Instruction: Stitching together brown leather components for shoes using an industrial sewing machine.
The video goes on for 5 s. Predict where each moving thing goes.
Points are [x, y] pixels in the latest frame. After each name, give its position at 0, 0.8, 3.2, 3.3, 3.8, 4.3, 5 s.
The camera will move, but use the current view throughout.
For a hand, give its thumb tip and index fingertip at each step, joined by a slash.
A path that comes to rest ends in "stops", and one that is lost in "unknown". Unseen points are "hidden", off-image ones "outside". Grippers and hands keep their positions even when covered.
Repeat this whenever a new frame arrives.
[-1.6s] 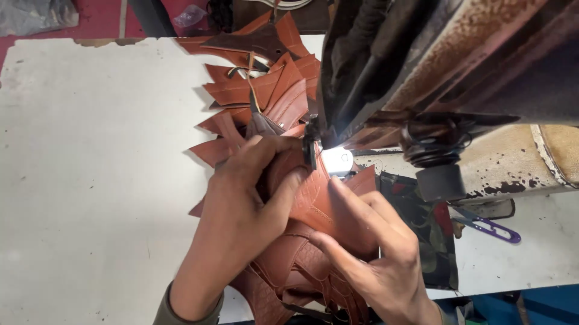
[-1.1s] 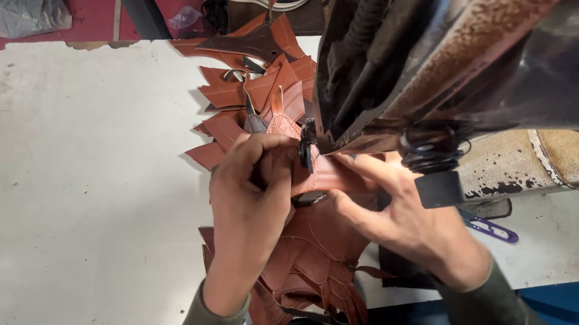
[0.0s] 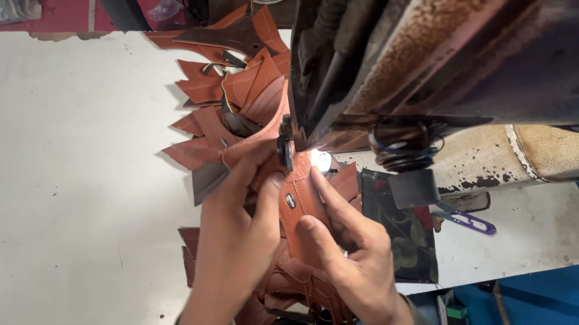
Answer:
brown leather sandal upper: [291, 172] [279, 172] [217, 100] stops
brown leather sandal upper: [312, 224] [312, 224] [312, 224] [312, 224] [340, 286] [268, 153] [270, 148]
left hand: [273, 176]/[275, 149] [259, 151]/[277, 135] [277, 176]/[233, 131] [269, 191]/[236, 139] [319, 270]/[305, 242] [274, 147]/[288, 122] [288, 132]/[287, 127]
right hand: [307, 223]/[316, 171] [328, 192]/[333, 154] unknown

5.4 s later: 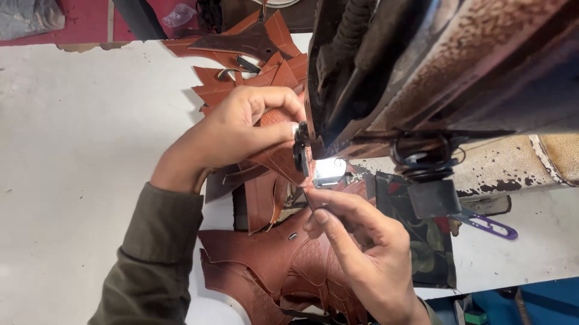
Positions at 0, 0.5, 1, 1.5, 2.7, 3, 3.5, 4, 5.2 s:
brown leather sandal upper: [279, 149] [246, 175] [260, 186] [295, 207] [297, 184] [301, 187] [288, 154] [303, 174] [284, 145]
left hand: [293, 135]/[299, 131] [258, 184]/[284, 169] [275, 199]/[283, 180] [288, 203]/[278, 171] [281, 189]/[288, 162] [295, 201]/[286, 166] [275, 165]/[281, 134] [283, 187]/[291, 166] [291, 182]/[234, 144]
right hand: [321, 220]/[312, 193] [354, 201]/[313, 167] [356, 203]/[314, 168] [338, 234]/[333, 198] [351, 183]/[337, 163] [332, 224]/[333, 179] [319, 212]/[329, 165] [389, 170]/[370, 138] unknown

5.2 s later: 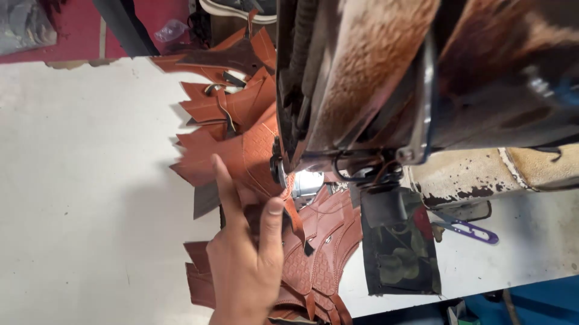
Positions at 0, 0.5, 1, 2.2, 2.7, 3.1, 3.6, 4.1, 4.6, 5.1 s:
brown leather sandal upper: [256, 158] [267, 100] [219, 113] stops
brown leather sandal upper: hidden [274, 259] [274, 259] [258, 182] [253, 179] [245, 172] [222, 178] [243, 212] [255, 235] [257, 222]
left hand: [267, 193]/[214, 156] [270, 134]/[271, 109] [247, 190]/[237, 177] [255, 178]/[264, 144] [262, 172]/[270, 159] [256, 159]/[266, 153] [239, 183]/[257, 175] [258, 236]/[254, 206] [244, 216]/[243, 183] [241, 206]/[248, 178]

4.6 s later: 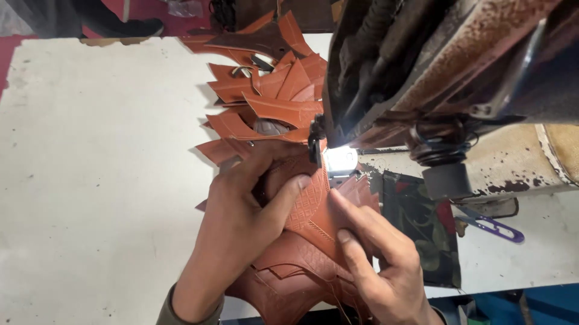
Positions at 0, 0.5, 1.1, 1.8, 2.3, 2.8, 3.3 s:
brown leather sandal upper: [308, 203] [313, 190] [311, 161] [312, 181] [308, 148] [313, 167] [294, 148]
left hand: [301, 183]/[299, 152] [296, 174]/[303, 148] [294, 156]/[304, 139] [310, 200]/[305, 156] [301, 165]/[306, 137] [287, 161]/[303, 146] [295, 169]/[303, 153]
right hand: [343, 240]/[340, 194] [325, 235]/[341, 174] [347, 192]/[350, 158] [341, 218]/[344, 175] [335, 204]/[343, 160] [374, 170]/[374, 145] [407, 217]/[411, 200]

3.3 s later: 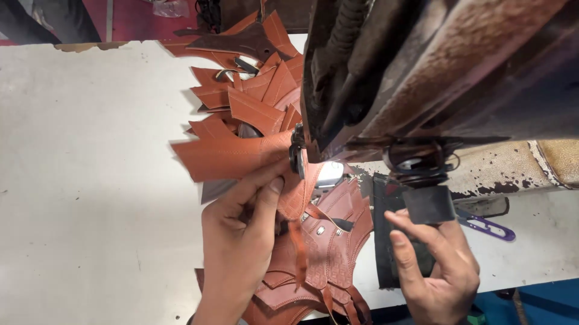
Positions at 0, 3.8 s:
brown leather sandal upper: [276, 162] [161, 135]
left hand: [275, 186]/[285, 168] [289, 275]/[287, 276]
right hand: [394, 232]/[397, 214] [575, 205]/[575, 200]

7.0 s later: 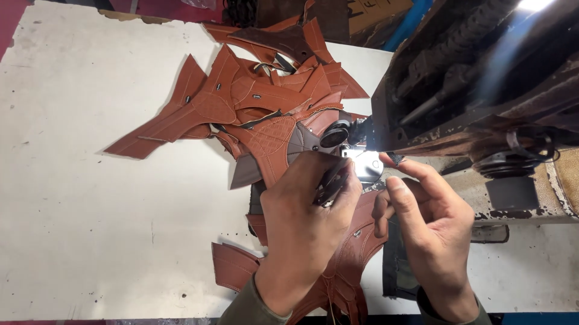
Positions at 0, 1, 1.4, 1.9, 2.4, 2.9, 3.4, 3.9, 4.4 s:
brown leather sandal upper: [350, 244] [350, 244] [350, 244] [350, 244] [354, 245] [370, 157] [366, 136] [359, 125] [357, 159]
purple thread snips: [333, 181] [334, 181] [315, 169] [432, 282] [498, 250] [518, 239] stops
left hand: [349, 167]/[339, 165] [350, 173]/[350, 145] [350, 161]/[331, 120] [464, 266]/[465, 266] [350, 255]/[328, 219] [341, 154]/[319, 100] [361, 132]/[362, 127] [354, 120]/[358, 118] [349, 153]/[365, 119]
right hand: [390, 186]/[383, 159] [405, 155]/[393, 176] [413, 207]/[414, 201] [387, 294]/[375, 284] [494, 258]/[507, 243] [406, 180]/[405, 161] [380, 173]/[378, 169] [385, 174]/[382, 170] [412, 204]/[414, 183]

